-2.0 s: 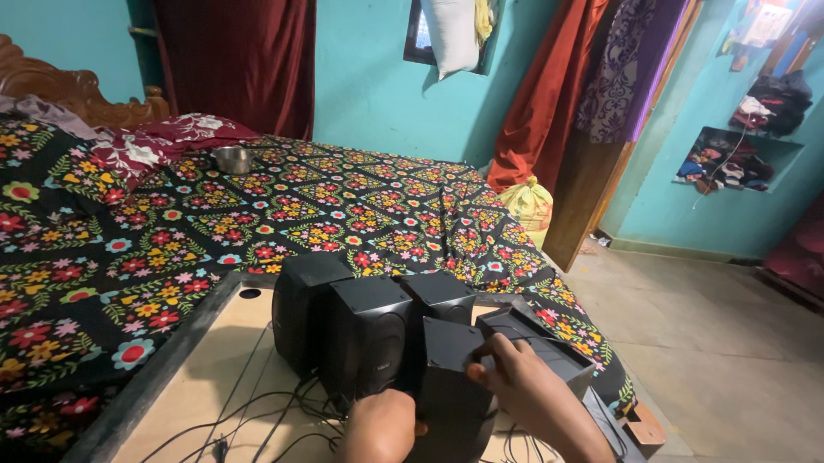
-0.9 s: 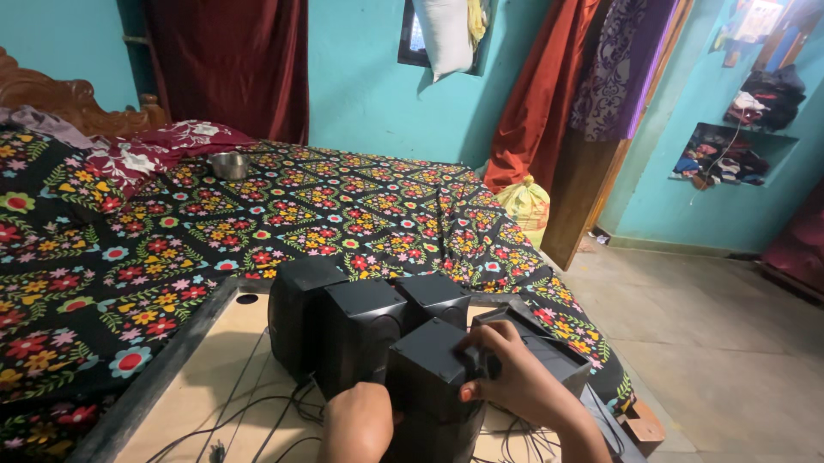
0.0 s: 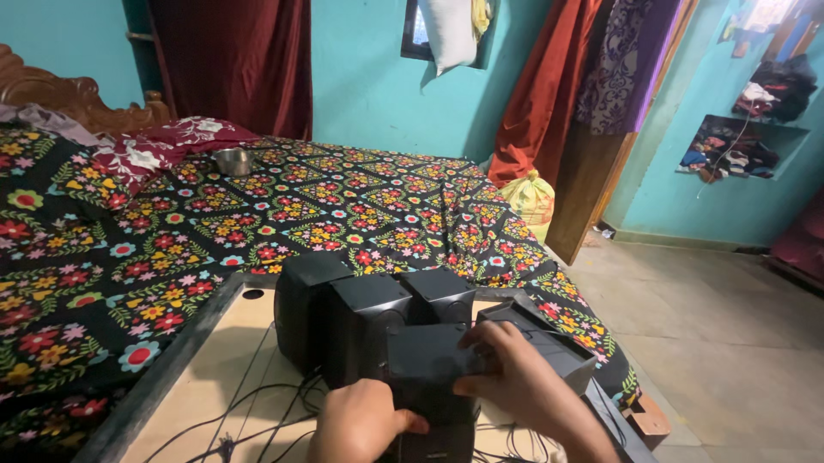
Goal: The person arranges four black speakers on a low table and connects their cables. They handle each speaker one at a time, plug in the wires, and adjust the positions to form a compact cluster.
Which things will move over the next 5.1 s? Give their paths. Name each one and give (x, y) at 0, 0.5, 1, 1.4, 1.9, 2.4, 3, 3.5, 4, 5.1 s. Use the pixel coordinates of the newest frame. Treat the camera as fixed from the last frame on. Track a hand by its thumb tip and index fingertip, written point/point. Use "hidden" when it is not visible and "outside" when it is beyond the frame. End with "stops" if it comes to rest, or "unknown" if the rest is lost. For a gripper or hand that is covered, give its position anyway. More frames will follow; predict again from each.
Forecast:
black speaker with attached cable: (431, 390) (428, 386) (426, 387) (434, 384) (448, 387) (446, 381) (433, 382) stops
left hand: (423, 430)/(380, 423) (412, 407)/(379, 413) (393, 394)/(371, 406) (395, 395)/(381, 410) (433, 438)/(384, 411) (412, 401)/(386, 393) (386, 399)/(377, 408) (386, 403)/(380, 409) (416, 436)/(396, 431) (379, 405)/(371, 412)
right hand: (456, 391)/(462, 346) (456, 369)/(451, 329) (463, 399)/(461, 330) (468, 402)/(480, 335) (461, 409)/(493, 337) (472, 375)/(478, 348) (464, 373)/(470, 337) (452, 380)/(468, 332) (445, 383)/(479, 335) (464, 399)/(464, 333)

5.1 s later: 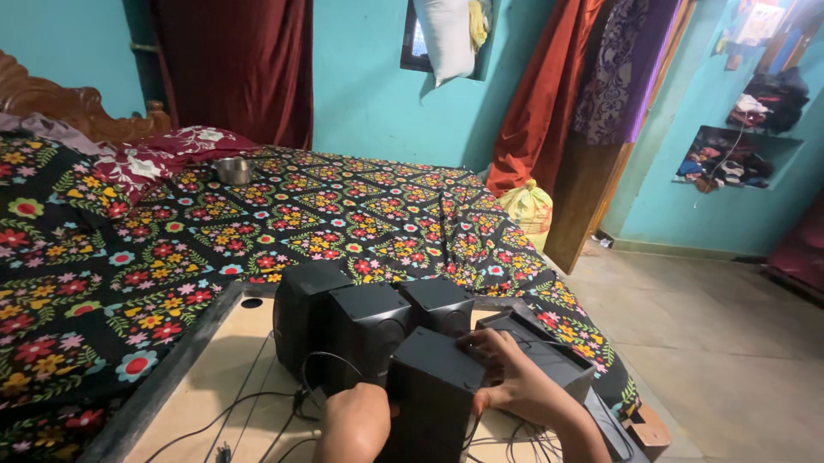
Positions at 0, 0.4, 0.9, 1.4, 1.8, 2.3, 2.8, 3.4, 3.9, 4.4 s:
left hand: (381, 412)/(372, 420) (385, 414)/(375, 424) (418, 433)/(403, 437) (404, 422)/(377, 425) (405, 431)/(379, 432) (404, 423)/(393, 430) (387, 407)/(383, 418) (389, 388)/(386, 403) (408, 412)/(398, 421) (423, 414)/(399, 423)
right hand: (465, 407)/(465, 341) (463, 406)/(458, 346) (438, 396)/(476, 354) (444, 373)/(464, 323) (455, 375)/(445, 333) (473, 357)/(471, 336) (464, 413)/(457, 333) (456, 398)/(464, 331) (438, 397)/(470, 337) (466, 344)/(482, 323)

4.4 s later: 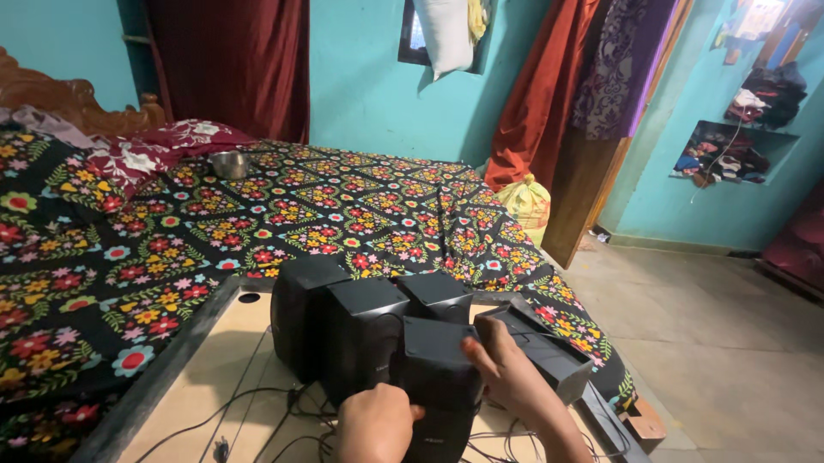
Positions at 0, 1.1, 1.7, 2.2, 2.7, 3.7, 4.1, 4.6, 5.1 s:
black speaker with attached cable: (438, 387) (434, 385) (444, 389) (446, 397) (448, 401) (445, 395) (446, 395) (435, 392) (431, 389)
left hand: (420, 413)/(396, 422) (382, 408)/(381, 416) (410, 413)/(386, 403) (396, 389)/(388, 414) (389, 392)/(384, 402) (399, 421)/(396, 424) (395, 409)/(387, 413) (380, 399)/(377, 410) (392, 413)/(390, 424)
right hand: (463, 342)/(479, 321) (454, 393)/(484, 357) (454, 388)/(496, 389) (488, 415)/(495, 414) (456, 421)/(445, 332) (433, 394)/(466, 330) (471, 412)/(470, 353) (460, 413)/(455, 344) (418, 399)/(454, 343)

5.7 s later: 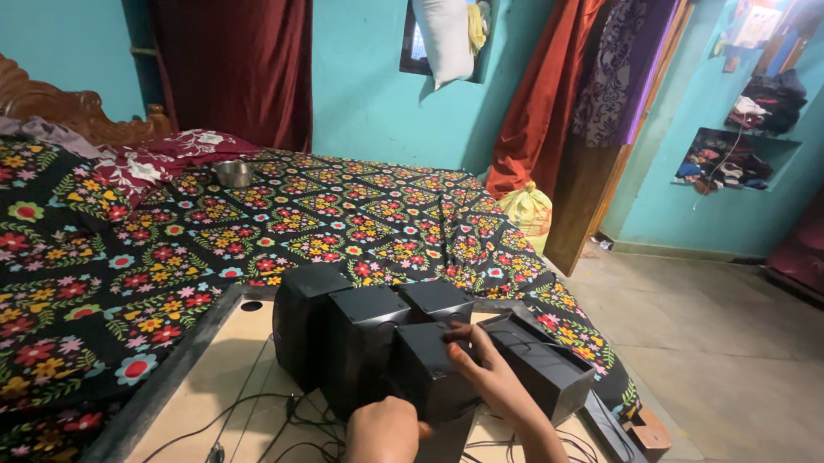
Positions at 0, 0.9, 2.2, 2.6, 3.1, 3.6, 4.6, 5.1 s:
black speaker with attached cable: (433, 387) (451, 393) (441, 391) (438, 388) (439, 386) (438, 387) (427, 385) (430, 386)
left hand: (424, 430)/(405, 432) (390, 400)/(391, 409) (394, 412)/(394, 424) (403, 413)/(390, 420) (406, 419)/(379, 396) (403, 412)/(382, 404) (405, 404)/(380, 403) (394, 405)/(383, 414)
right hand: (448, 349)/(447, 333) (475, 420)/(474, 341) (478, 416)/(477, 360) (462, 409)/(475, 354) (420, 401)/(478, 345) (480, 408)/(458, 348) (462, 415)/(460, 373) (457, 421)/(448, 349)

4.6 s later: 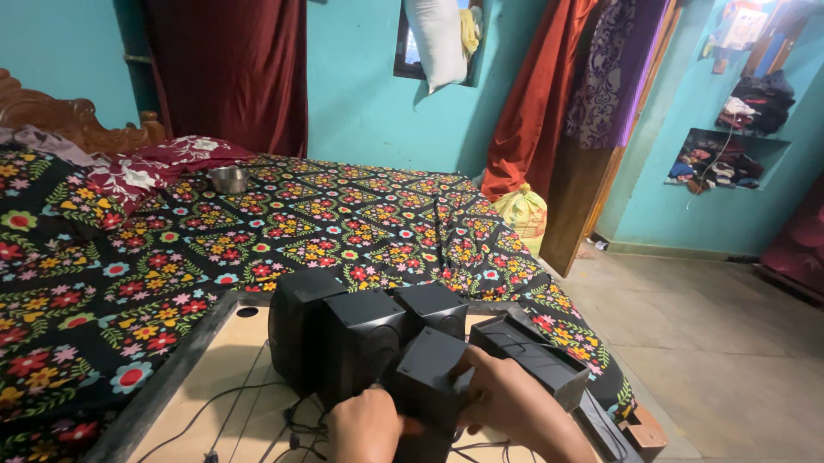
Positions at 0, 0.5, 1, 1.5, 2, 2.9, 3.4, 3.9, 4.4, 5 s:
black speaker with attached cable: (426, 392) (428, 393) (416, 393) (431, 396) (442, 398) (433, 393) (428, 394) (427, 391) stops
left hand: (404, 411)/(379, 411) (393, 412)/(382, 421) (380, 408)/(378, 423) (396, 429)/(377, 425) (414, 424)/(398, 441) (381, 386)/(381, 388) (385, 391)/(381, 375) (392, 389)/(385, 375) (391, 373)/(382, 355) (387, 385)/(385, 355)
right hand: (461, 422)/(459, 379) (456, 428)/(446, 355) (416, 399)/(437, 340) (428, 405)/(453, 341) (467, 407)/(457, 357) (455, 422)/(446, 348) (454, 425)/(445, 350) (444, 419)/(446, 349) (440, 408)/(455, 339) (436, 411)/(447, 342)

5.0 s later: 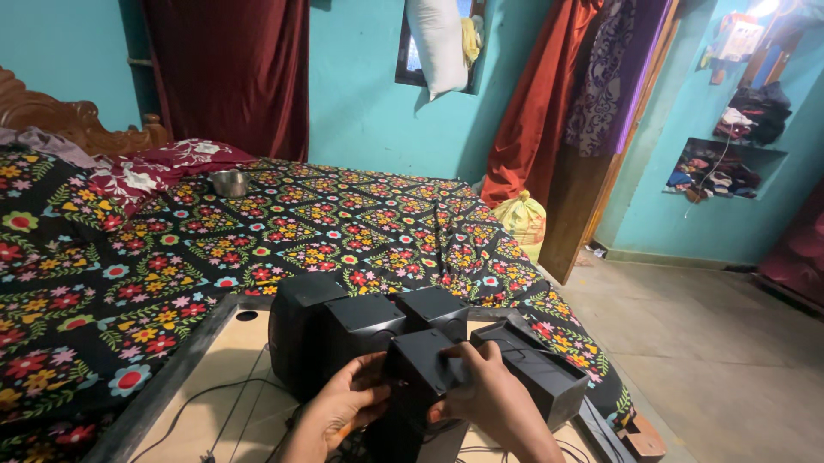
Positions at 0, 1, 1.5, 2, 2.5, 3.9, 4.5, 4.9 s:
left hand: (386, 390)/(384, 360) (385, 389)/(386, 363) (387, 386)/(388, 355) (384, 385)/(382, 350) (390, 384)/(385, 348) (414, 388)/(387, 338) (384, 377)/(361, 362) (380, 385)/(379, 362)
right hand: (436, 418)/(447, 348) (437, 417)/(445, 348) (437, 418)/(446, 349) (434, 419)/(446, 347) (437, 416)/(446, 350) (464, 364)/(463, 355) (453, 369)/(461, 352) (452, 371)/(464, 358)

